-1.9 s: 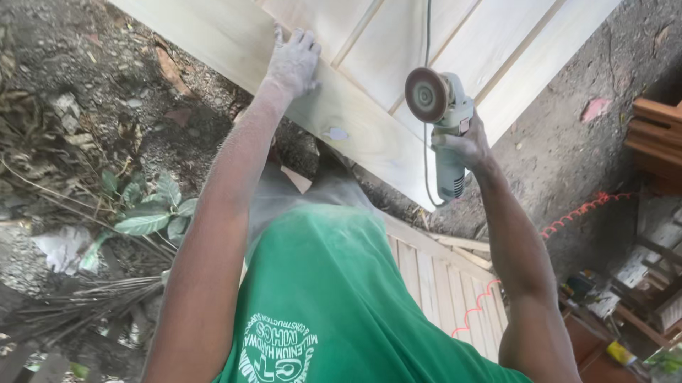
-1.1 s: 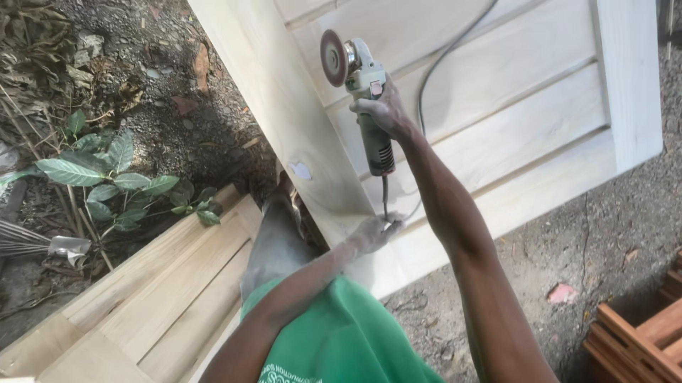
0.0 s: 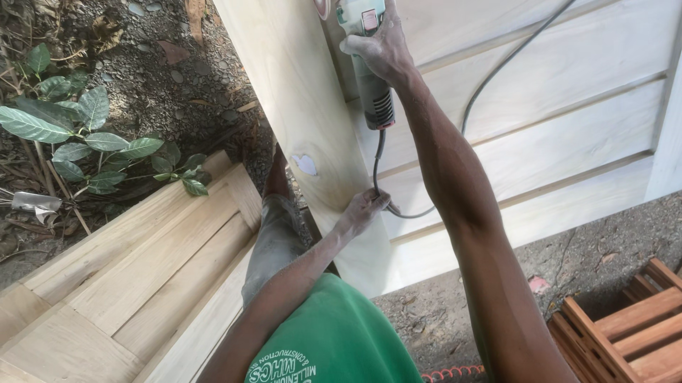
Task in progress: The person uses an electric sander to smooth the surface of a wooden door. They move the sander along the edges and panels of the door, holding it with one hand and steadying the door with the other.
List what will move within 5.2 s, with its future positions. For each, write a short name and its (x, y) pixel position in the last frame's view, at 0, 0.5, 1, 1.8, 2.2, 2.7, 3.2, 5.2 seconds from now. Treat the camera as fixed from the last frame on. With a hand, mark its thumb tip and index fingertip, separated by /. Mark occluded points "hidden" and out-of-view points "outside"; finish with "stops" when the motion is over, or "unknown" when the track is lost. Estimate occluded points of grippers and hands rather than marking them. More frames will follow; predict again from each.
green corded disc sander: (368, 48) (377, 69) (386, 89) (370, 44) outside (366, 26) (382, 84) (407, 126)
left hand: (388, 198)/(391, 202) (401, 217)/(400, 220) (412, 238)/(412, 238) (404, 215)/(407, 213) (397, 184)/(400, 184) (402, 198)/(405, 198) (422, 245)/(425, 243) (326, 42)/(308, 11)
right hand: (349, 46)/(362, 5) (357, 70)/(371, 27) (367, 97)/(382, 58) (350, 50)/(369, 10) outside (338, 10)/(347, 6) (362, 84)/(379, 46) (394, 135)/(408, 98)

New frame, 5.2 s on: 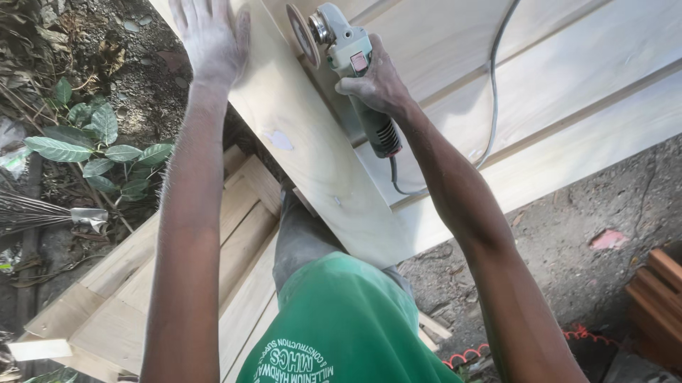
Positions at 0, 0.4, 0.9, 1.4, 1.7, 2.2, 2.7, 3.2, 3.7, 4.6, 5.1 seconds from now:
green corded disc sander: (358, 77) (343, 74) (335, 66) (328, 48) (331, 61) (308, 17) (341, 75) (369, 126) (386, 167) (414, 212) (424, 235)
left hand: (249, 3)/outside (236, 22)/(207, 11) (235, 23)/(204, 9) (236, 22)/outside (235, 21)/outside (237, 21)/outside (240, 22)/outside (275, 65)/(291, 50) (299, 106)/(317, 96) (341, 168)/(355, 161) (353, 185)/(367, 180)
right hand: (343, 90)/(355, 45) (324, 82)/(337, 42) (315, 72)/(328, 30) (306, 54)/(317, 12) (313, 69)/(325, 27) (283, 16)/outside (328, 83)/(340, 36) (360, 136)/(373, 96) (379, 176)/(392, 136) (407, 226)/(420, 188) (418, 247)/(429, 212)

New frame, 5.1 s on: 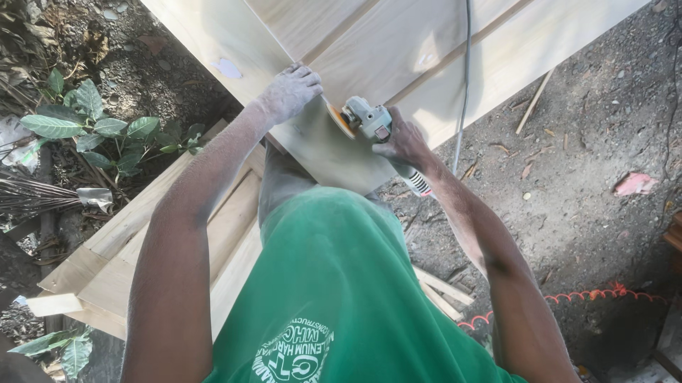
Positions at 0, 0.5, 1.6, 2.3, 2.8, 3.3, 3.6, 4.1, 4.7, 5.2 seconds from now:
green corded disc sander: (382, 138) (391, 145) outside outside outside outside outside (399, 72) (395, 87) (391, 84)
left hand: (304, 97)/(317, 90) (299, 89)/(313, 81) (397, 150)/(394, 129) (429, 116)/(420, 115) (602, 13)/outside outside outside (566, 15)/(574, 2) (563, 64)/(557, 48) (558, 62)/(566, 53)
right hand: (377, 150)/(384, 114) (386, 156)/(394, 120) outside outside outside outside outside (408, 88)/(376, 81) (404, 99)/(370, 90) (400, 98)/(363, 87)

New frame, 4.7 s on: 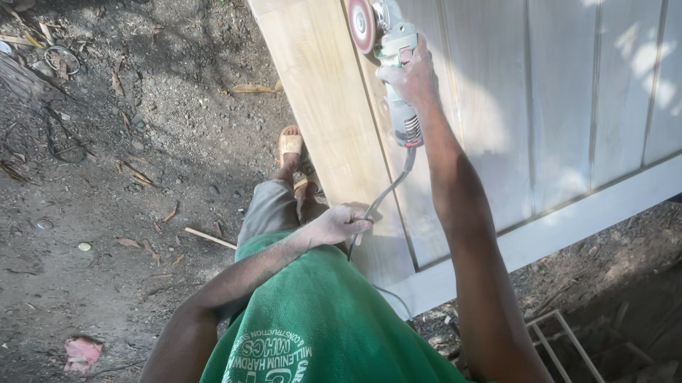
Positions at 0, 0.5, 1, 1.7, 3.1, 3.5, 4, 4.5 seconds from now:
green corded disc sander: (396, 66) (393, 66) (392, 58) (399, 94) (418, 193) (424, 223) (434, 255) (435, 272)
left hand: (368, 226)/(377, 221) (371, 222)/(373, 228) (369, 218)/(380, 214) (376, 247)/(377, 246) (393, 317)/(387, 313) (401, 337)/(396, 332) (397, 359)/(393, 350) (391, 373)/(396, 368)
right hand: (382, 71)/(404, 35) (375, 71)/(401, 31) (375, 62)/(404, 21) (383, 98)/(409, 65) (408, 199)/(431, 174) (416, 226)/(437, 206) (424, 263)/(444, 241) (427, 281)/(448, 258)

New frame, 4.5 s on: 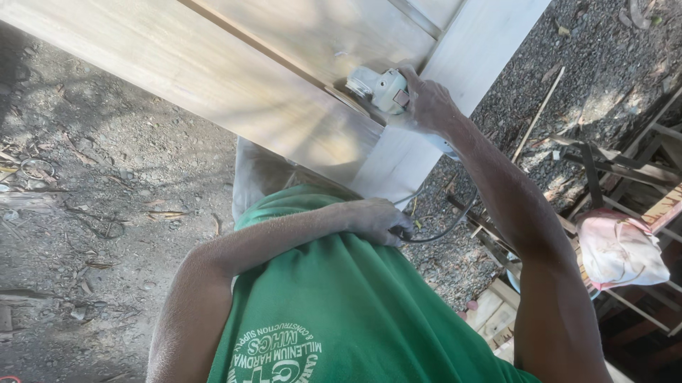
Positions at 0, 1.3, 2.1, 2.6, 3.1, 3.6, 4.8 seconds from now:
green corded disc sander: (394, 101) (403, 107) (418, 115) (484, 127) (488, 177) (508, 232) (405, 145)
left hand: (396, 245)/(407, 236) (401, 250)/(414, 243) (404, 247)/(417, 240) (386, 149)/(390, 127) (390, 160)/(388, 134) (367, 138)/(358, 121) (281, 78)/(269, 46)
right hand: (390, 119)/(399, 71) (402, 127)/(406, 82) (421, 138)/(424, 90) (472, 131)/(496, 104) (477, 176)/(489, 160) (497, 225)/(512, 210) (396, 136)/(412, 127)

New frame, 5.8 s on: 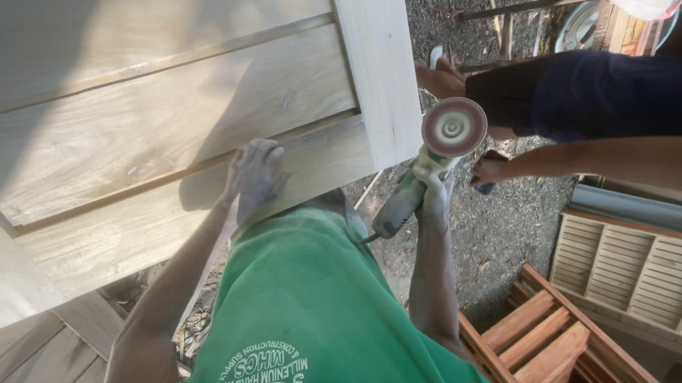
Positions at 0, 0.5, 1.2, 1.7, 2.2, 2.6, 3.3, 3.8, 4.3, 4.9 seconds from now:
green corded disc sander: (429, 166) (490, 153) (560, 91) outside outside outside (436, 120) (423, 39) (417, 117) (409, 125)
left hand: (288, 175)/(277, 152) (417, 143)/(421, 103) outside outside (442, 57)/(407, 58) (491, 20)/(458, 24) (450, 107)/(443, 92) (444, 41)/(430, 25) (435, 101)/(431, 90) (425, 109)/(433, 98)
right hand: (418, 171)/(427, 150) (496, 149)/(483, 136) (569, 95)/(544, 76) outside outside outside (459, 108)/(429, 112) (432, 46)/(416, 28) (433, 112)/(411, 112) (427, 120)/(404, 119)

